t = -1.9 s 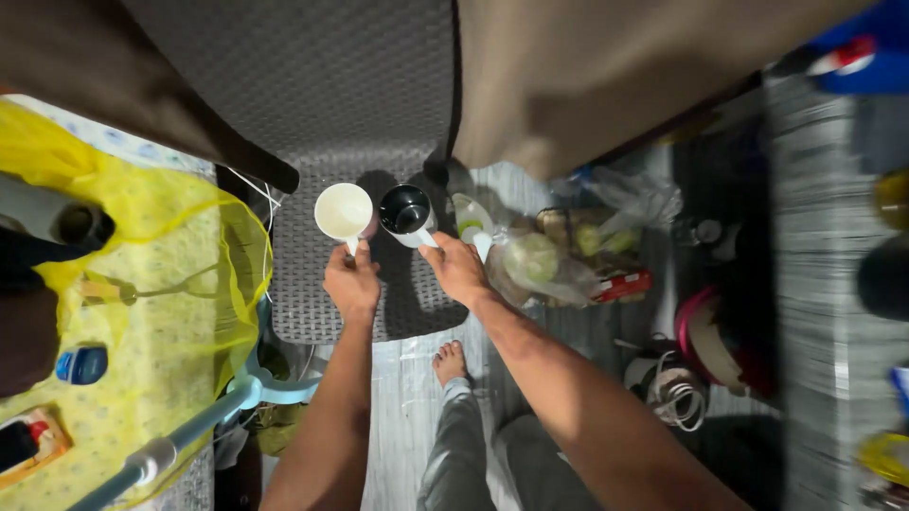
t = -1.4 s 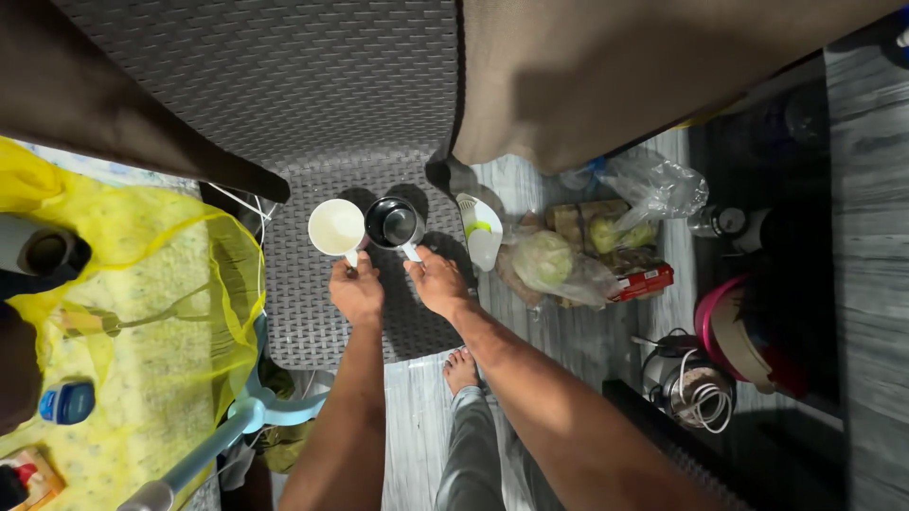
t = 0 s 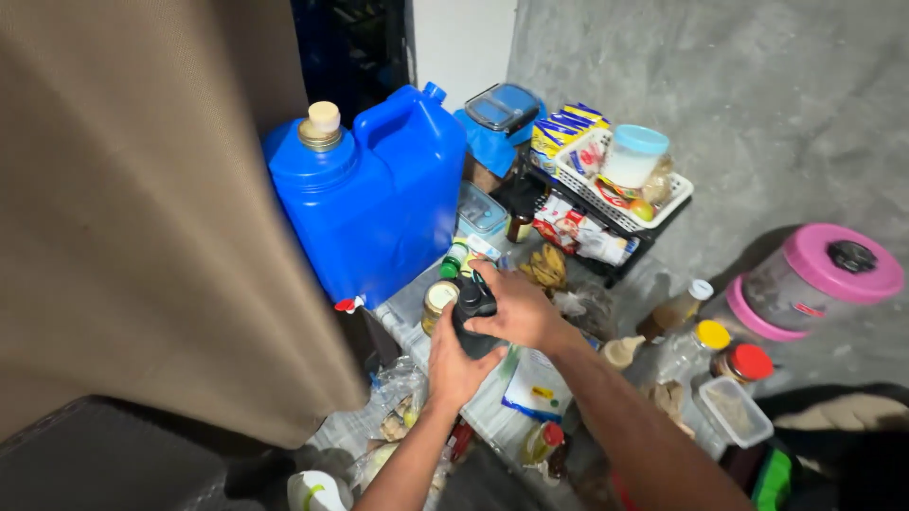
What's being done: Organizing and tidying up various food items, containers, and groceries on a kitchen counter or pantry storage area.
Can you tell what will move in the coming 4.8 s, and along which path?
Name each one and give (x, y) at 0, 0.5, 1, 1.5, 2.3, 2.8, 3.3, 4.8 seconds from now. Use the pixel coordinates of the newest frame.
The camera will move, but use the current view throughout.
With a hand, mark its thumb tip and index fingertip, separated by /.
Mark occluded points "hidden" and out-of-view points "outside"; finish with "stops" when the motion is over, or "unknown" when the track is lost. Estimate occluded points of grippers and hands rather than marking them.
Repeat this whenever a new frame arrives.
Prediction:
black water bottle: (476, 317) (453, 324) (357, 409) outside outside hidden hidden hidden
small red, white and blue box: (483, 248) (483, 248) (483, 248) (483, 248) (483, 248) (483, 248) (483, 248) (508, 219)
left hand: (502, 352)/(449, 302) (478, 345)/(425, 299) (327, 486)/(251, 467) outside outside unknown
right hand: (469, 329)/(469, 267) (459, 338)/(445, 258) (288, 507)/(258, 405) outside outside outside/(250, 484) (426, 479)/(420, 428) (515, 230)/(514, 214)

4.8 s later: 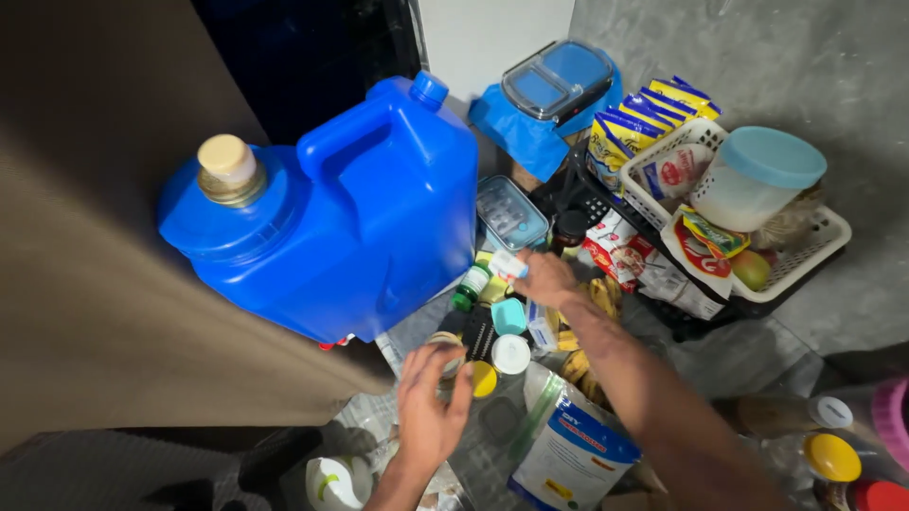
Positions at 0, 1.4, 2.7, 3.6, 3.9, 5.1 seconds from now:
small red, white and blue box: (508, 265) (510, 211) (552, 244) (560, 252) (563, 248) (551, 243)
small clear plastic case: (541, 325) (491, 257) (488, 160) (495, 163) (495, 163) hidden
small green bottle: (472, 287) hidden hidden (458, 285) (461, 261) (473, 161)
left hand: (464, 366)/(457, 349) (474, 260)/(479, 255) (501, 174)/(492, 161) (497, 272)/(501, 256) (521, 232)/(527, 214) (512, 160)/(503, 143)
right hand: (515, 284)/(518, 258) (524, 207)/(517, 210) (567, 244)/(565, 238) (571, 258)/(573, 249) (574, 250)/(578, 246) (566, 250)/(568, 240)

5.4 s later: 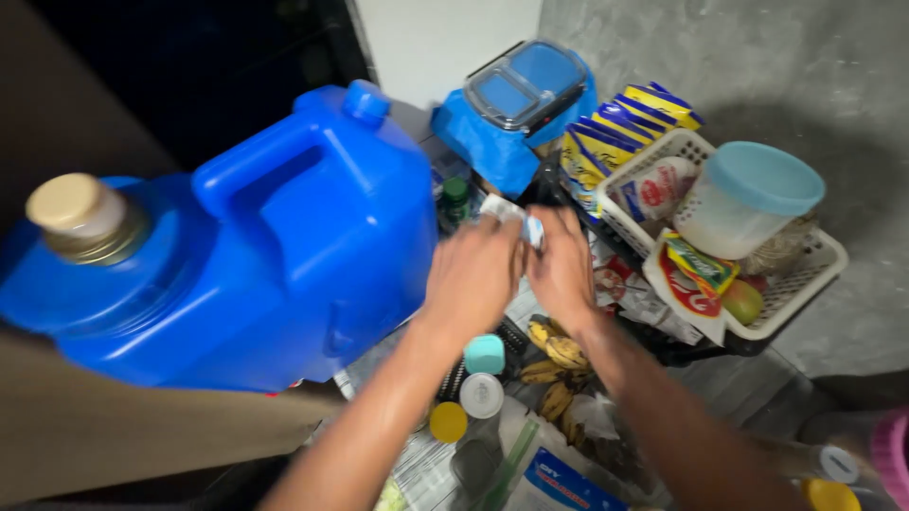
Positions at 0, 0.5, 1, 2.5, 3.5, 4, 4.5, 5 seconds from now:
clear jar with white lid: (481, 396) (481, 396) (481, 396) outside (400, 504) stops
white basket of groceries: (721, 238) (721, 238) (721, 238) (721, 238) (721, 238) (721, 238) (721, 238) (696, 253)
left hand: (515, 254)/(516, 238) (439, 416)/(436, 389) (396, 459)/(394, 429) outside outside outside outside outside
right hand: (527, 241)/(529, 210) (428, 163)/(429, 151) (431, 167)/(428, 146) outside outside outside (818, 462)/(819, 453) (781, 344)/(784, 359)

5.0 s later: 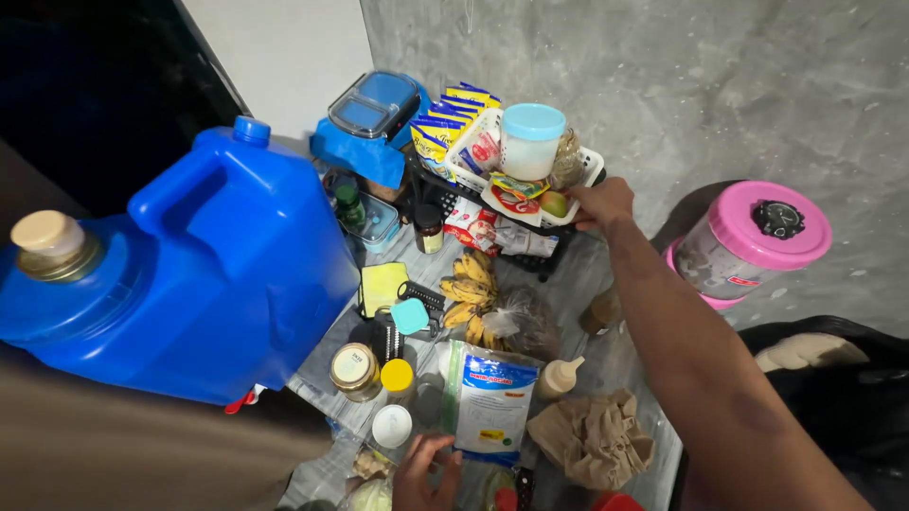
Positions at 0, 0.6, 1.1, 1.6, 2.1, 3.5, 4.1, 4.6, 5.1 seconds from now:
blue and white zip bag pack: (493, 406) (493, 406) (505, 422) (508, 380) (416, 263) (419, 366) stops
white basket of groceries: (524, 169) (526, 166) (527, 171) (526, 169) (524, 171) (667, 272) outside outside outside
left hand: (456, 458)/(450, 442) (468, 404)/(445, 367) (479, 401)/(474, 390) (489, 377)/(480, 372) (388, 276)/(381, 272) (457, 472)/(462, 436) outside/(537, 510) outside outside
right hand: (569, 191)/(577, 201) (571, 186)/(574, 195) (566, 191)/(576, 192) (570, 189)/(597, 179) (562, 196)/(573, 198) (771, 343)/(763, 324) outside outside outside

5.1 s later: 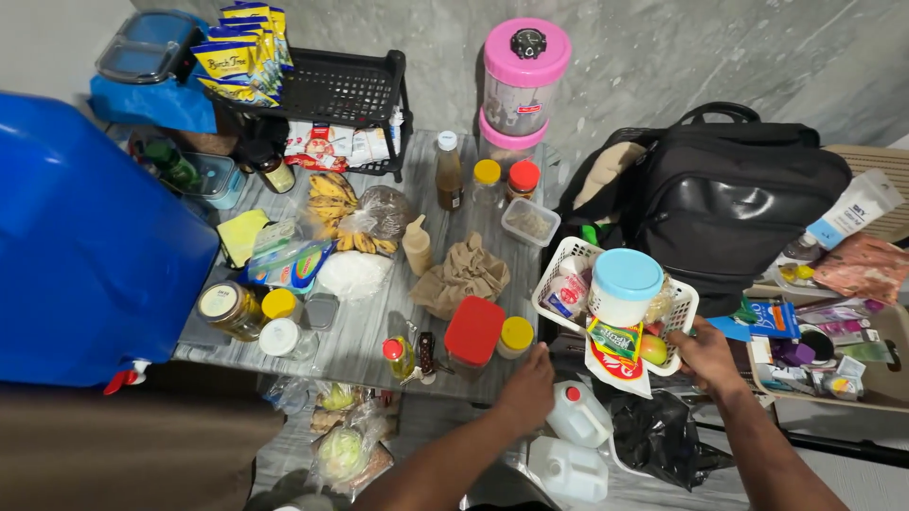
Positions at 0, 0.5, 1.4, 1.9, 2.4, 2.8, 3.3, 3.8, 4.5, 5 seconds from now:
white basket of groceries: (615, 307) (590, 305) (521, 279) (512, 276) stops
left hand: (540, 399)/(539, 378) (540, 418)/(543, 365) (510, 435)/(528, 395) (506, 441)/(514, 412) (482, 419)/(472, 410) (453, 428)/(442, 413) (438, 427)/(429, 390) (420, 443)/(405, 420) outside outside
right hand: (669, 335)/(668, 324) (645, 327)/(646, 313) (570, 290)/(569, 277) (559, 278)/(559, 277) (553, 277)/(556, 281) (580, 305)/(567, 310) (578, 332)/(548, 336) (524, 363)/(522, 370) (479, 469)/(474, 467) (436, 459)/(436, 447)

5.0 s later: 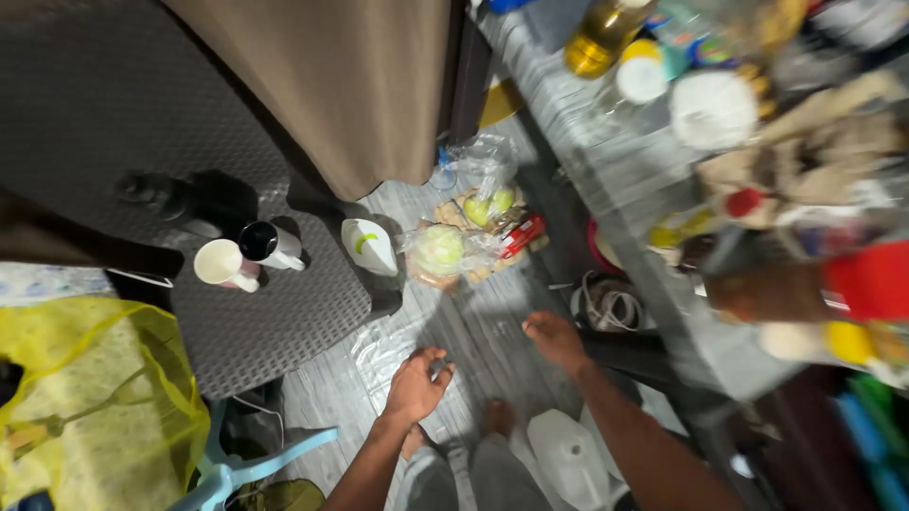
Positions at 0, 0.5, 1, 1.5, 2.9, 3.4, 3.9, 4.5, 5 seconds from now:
red and white carton: (521, 237) (537, 233) (549, 237) (509, 298) (791, 230) outside (893, 61) outside outside
left hand: (450, 367)/(439, 352) (462, 320)/(456, 307) (471, 331)/(466, 318) (477, 303)/(475, 291) (670, 108)/(715, 93) (831, 54)/(790, 50) (851, 38)/(773, 56) outside/(722, 37) outside/(840, 29)
right hand: (527, 325)/(530, 321) (526, 264)/(525, 243) (530, 257)/(533, 255) (553, 330)/(544, 324) (765, 377)/(738, 281) outside outside (843, 18)/(838, 9) outside

